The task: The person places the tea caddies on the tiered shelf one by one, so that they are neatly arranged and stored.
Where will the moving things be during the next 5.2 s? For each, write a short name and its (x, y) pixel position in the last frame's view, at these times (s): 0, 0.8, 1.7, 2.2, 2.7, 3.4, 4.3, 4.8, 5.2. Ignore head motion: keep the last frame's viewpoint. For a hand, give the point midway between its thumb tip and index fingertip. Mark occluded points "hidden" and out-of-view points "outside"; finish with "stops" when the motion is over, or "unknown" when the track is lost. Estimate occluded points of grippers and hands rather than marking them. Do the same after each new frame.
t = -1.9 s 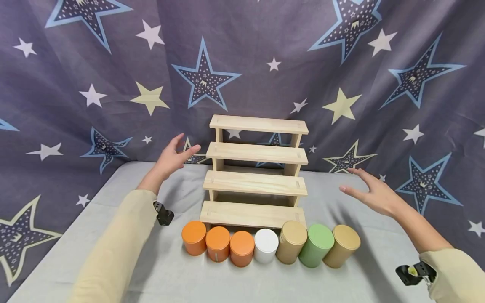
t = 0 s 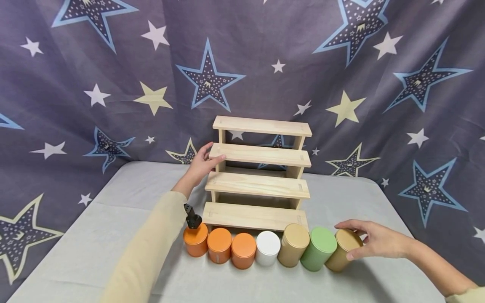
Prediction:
tall gold tea caddy: (344, 250) (344, 250) (349, 243) (357, 221) (359, 201) (351, 184) (329, 170) (318, 162) (310, 155)
right hand: (336, 238) (335, 242) (342, 231) (352, 206) (357, 187) (353, 172) (329, 157) (318, 148) (310, 141)

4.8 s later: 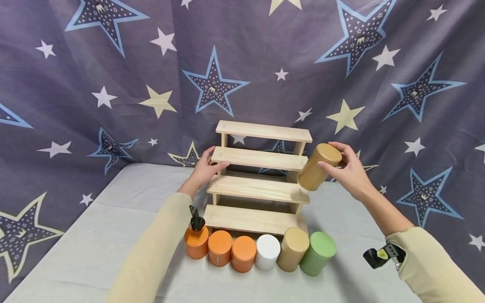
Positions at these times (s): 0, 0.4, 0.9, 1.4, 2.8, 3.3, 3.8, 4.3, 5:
tall gold tea caddy: (319, 167) (311, 160) (301, 152) (288, 150) (256, 141) (247, 139) (242, 139) (240, 140) (238, 141)
right hand: (319, 153) (311, 146) (299, 138) (285, 135) (255, 126) (246, 125) (239, 125) (236, 127) (234, 128)

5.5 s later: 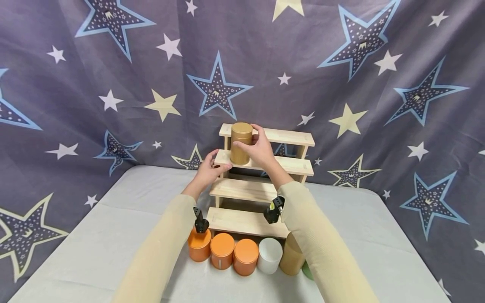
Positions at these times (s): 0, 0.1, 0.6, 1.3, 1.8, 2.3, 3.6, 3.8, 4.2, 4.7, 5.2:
tall green tea caddy: (307, 271) (307, 271) (307, 271) (307, 271) (307, 271) (307, 271) (307, 271) (307, 271) (307, 271) (307, 271) (334, 258)
right hand: (239, 133) (239, 133) (244, 135) (259, 143) (271, 151) (280, 164) (308, 211) (313, 219) (316, 232) (318, 242) (317, 249)

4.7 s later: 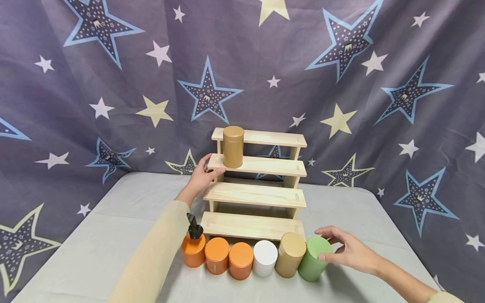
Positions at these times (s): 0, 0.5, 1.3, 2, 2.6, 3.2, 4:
tall green tea caddy: (315, 258) (315, 259) (315, 258) (316, 257) (325, 249) (337, 236) (346, 215)
right hand: (312, 243) (311, 250) (307, 251) (309, 247) (319, 236) (333, 225) (341, 202)

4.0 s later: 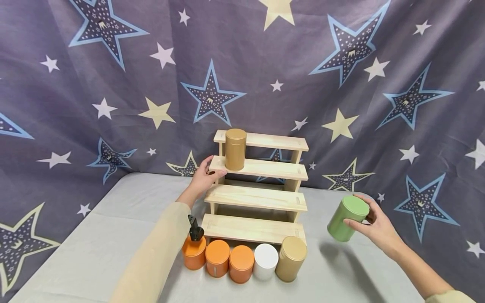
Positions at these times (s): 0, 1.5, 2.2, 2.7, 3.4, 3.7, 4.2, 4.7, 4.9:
tall green tea caddy: (348, 219) (342, 193) (336, 184) (330, 180) (323, 174) (320, 171) (312, 165) (302, 162) (299, 160)
right hand: (343, 206) (339, 181) (333, 171) (326, 167) (320, 161) (316, 158) (308, 153) (297, 148) (295, 147)

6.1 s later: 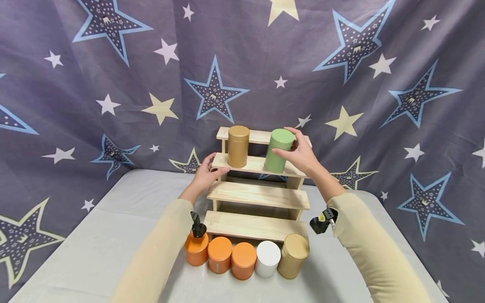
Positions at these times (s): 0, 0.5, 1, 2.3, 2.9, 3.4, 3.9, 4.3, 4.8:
tall green tea caddy: (279, 151) (269, 150) (265, 150) (262, 150) stops
right hand: (274, 139) (265, 138) (261, 138) (259, 140) (259, 140) (259, 139) (263, 142) (266, 145) (276, 150)

